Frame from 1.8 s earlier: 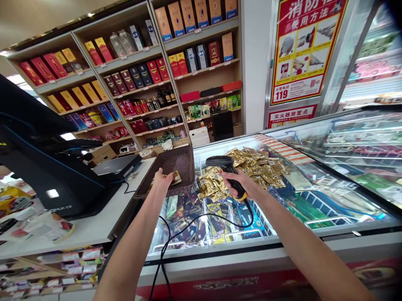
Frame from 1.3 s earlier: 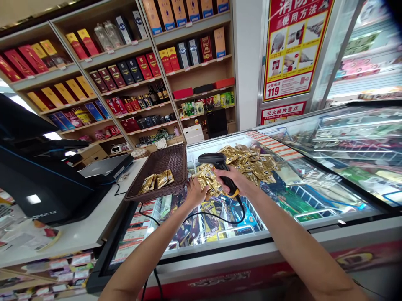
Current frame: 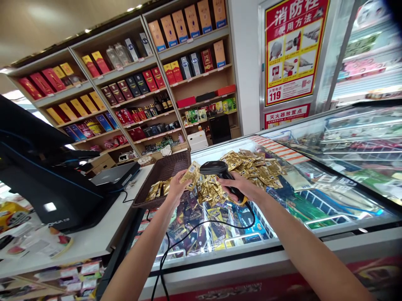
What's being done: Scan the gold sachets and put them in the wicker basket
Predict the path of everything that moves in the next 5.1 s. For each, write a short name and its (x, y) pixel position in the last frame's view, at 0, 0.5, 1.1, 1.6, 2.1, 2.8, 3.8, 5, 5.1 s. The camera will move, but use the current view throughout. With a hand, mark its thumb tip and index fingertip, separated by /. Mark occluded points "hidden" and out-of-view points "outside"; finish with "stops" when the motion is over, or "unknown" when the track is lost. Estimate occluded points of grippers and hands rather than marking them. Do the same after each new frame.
gold sachet: (190, 173) (191, 174) (170, 184) (166, 186) (166, 186) (166, 186) (166, 186) hidden hidden
gold sachet: hidden hidden hidden (206, 191) (207, 189) (195, 179) (189, 176) (160, 185) (160, 185)
left hand: (194, 180)/(190, 172) (192, 179)/(187, 172) (170, 185)/(167, 179) (212, 199)/(204, 192) (213, 197)/(204, 183) (196, 187)/(195, 177) (189, 185)/(184, 173) (219, 198)/(207, 191) (219, 199)/(205, 189)

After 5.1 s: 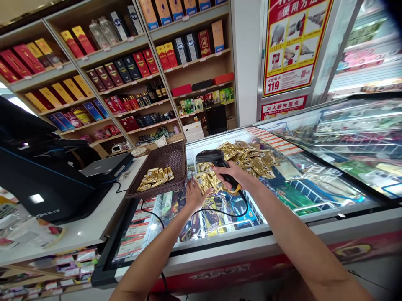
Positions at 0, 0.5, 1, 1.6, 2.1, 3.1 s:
black and yellow barcode scanner: (217, 162) (216, 166) (219, 172) (217, 174) (226, 161) (248, 143)
gold sachet: (202, 181) (197, 178) (193, 177) (193, 179) (169, 161) (167, 171)
left hand: (212, 189)/(199, 180) (202, 185)/(199, 178) (197, 184)/(195, 177) (198, 185)/(197, 178) (176, 168)/(168, 160) unknown
right hand: (214, 170)/(219, 175) (213, 175)/(217, 176) (219, 185)/(222, 182) (217, 187)/(220, 184) (225, 169)/(226, 171) (243, 140)/(241, 146)

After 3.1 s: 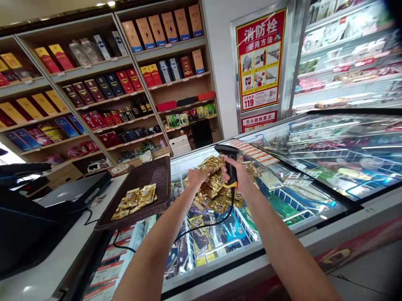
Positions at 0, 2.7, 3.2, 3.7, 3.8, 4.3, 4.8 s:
black and yellow barcode scanner: (231, 160) (225, 163) (224, 163) (220, 166) (219, 167) (213, 172) (210, 175)
gold sachet: hidden hidden (202, 172) (197, 173) (196, 173) (189, 173) (151, 181)
right hand: (225, 157)/(225, 162) (218, 162)/(221, 171) (217, 162)/(221, 173) (214, 165)/(218, 176) (212, 167)/(217, 176) (207, 176)/(214, 184) (205, 179)/(213, 187)

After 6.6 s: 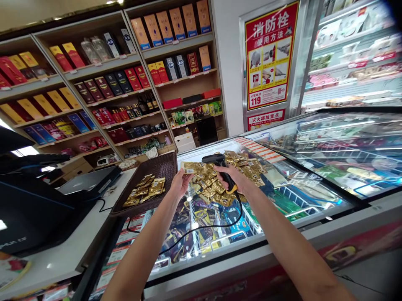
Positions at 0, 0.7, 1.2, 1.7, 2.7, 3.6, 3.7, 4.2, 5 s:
black and yellow barcode scanner: (220, 166) (215, 171) (213, 172) (215, 171) (221, 165) (219, 166) (218, 166) (214, 169) (213, 169)
gold sachet: (190, 168) (186, 168) (185, 169) (150, 181) hidden hidden hidden hidden hidden
gold sachet: hidden hidden hidden hidden (203, 174) (198, 168) (195, 168) (185, 166) (172, 166)
left hand: (183, 169)/(186, 168) (177, 171)/(181, 169) (176, 170)/(180, 168) (146, 170)/(148, 166) (203, 176)/(202, 177) (197, 170)/(192, 173) (192, 169)/(187, 171) (178, 168)/(177, 167) (167, 171)/(166, 170)
right hand: (214, 168)/(221, 177) (209, 173)/(217, 182) (209, 174)/(216, 182) (211, 173)/(214, 179) (216, 165)/(222, 175) (214, 167)/(220, 176) (214, 168)/(219, 176) (209, 173)/(216, 180) (208, 175)/(214, 182)

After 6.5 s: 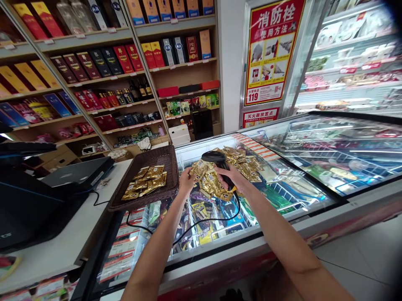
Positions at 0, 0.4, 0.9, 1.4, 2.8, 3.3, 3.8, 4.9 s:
black and yellow barcode scanner: (220, 163) (220, 165) (222, 165) (222, 163) (234, 154) (224, 184) (235, 199) (263, 196)
gold sachet: (197, 169) (193, 163) (185, 160) hidden hidden hidden hidden hidden
gold sachet: hidden hidden hidden hidden (203, 153) (187, 171) (158, 175) hidden
left hand: (198, 174)/(195, 169) (192, 169)/(190, 165) (182, 166)/(179, 163) unknown
right hand: (215, 170)/(218, 173) (214, 173)/(219, 177) (215, 170)/(220, 176) (216, 168)/(220, 173) (229, 157)/(232, 163) (214, 191)/(218, 192) (227, 207)/(226, 206) (254, 199)/(254, 201)

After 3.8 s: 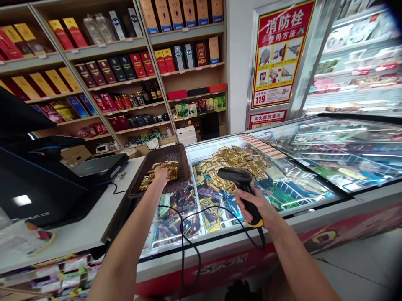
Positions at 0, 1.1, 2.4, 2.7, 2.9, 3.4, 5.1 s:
black and yellow barcode scanner: (242, 186) (268, 184) (246, 185) (250, 185) (255, 185) (266, 186) (250, 190)
gold sachet: hidden hidden (186, 160) (172, 165) (173, 164) (173, 164) hidden
right hand: (235, 191)/(234, 192) (260, 186)/(259, 189) (239, 192)/(238, 192) (244, 190)/(243, 192) (248, 188)/(248, 191) (259, 188)/(256, 190) (242, 195)/(242, 197)

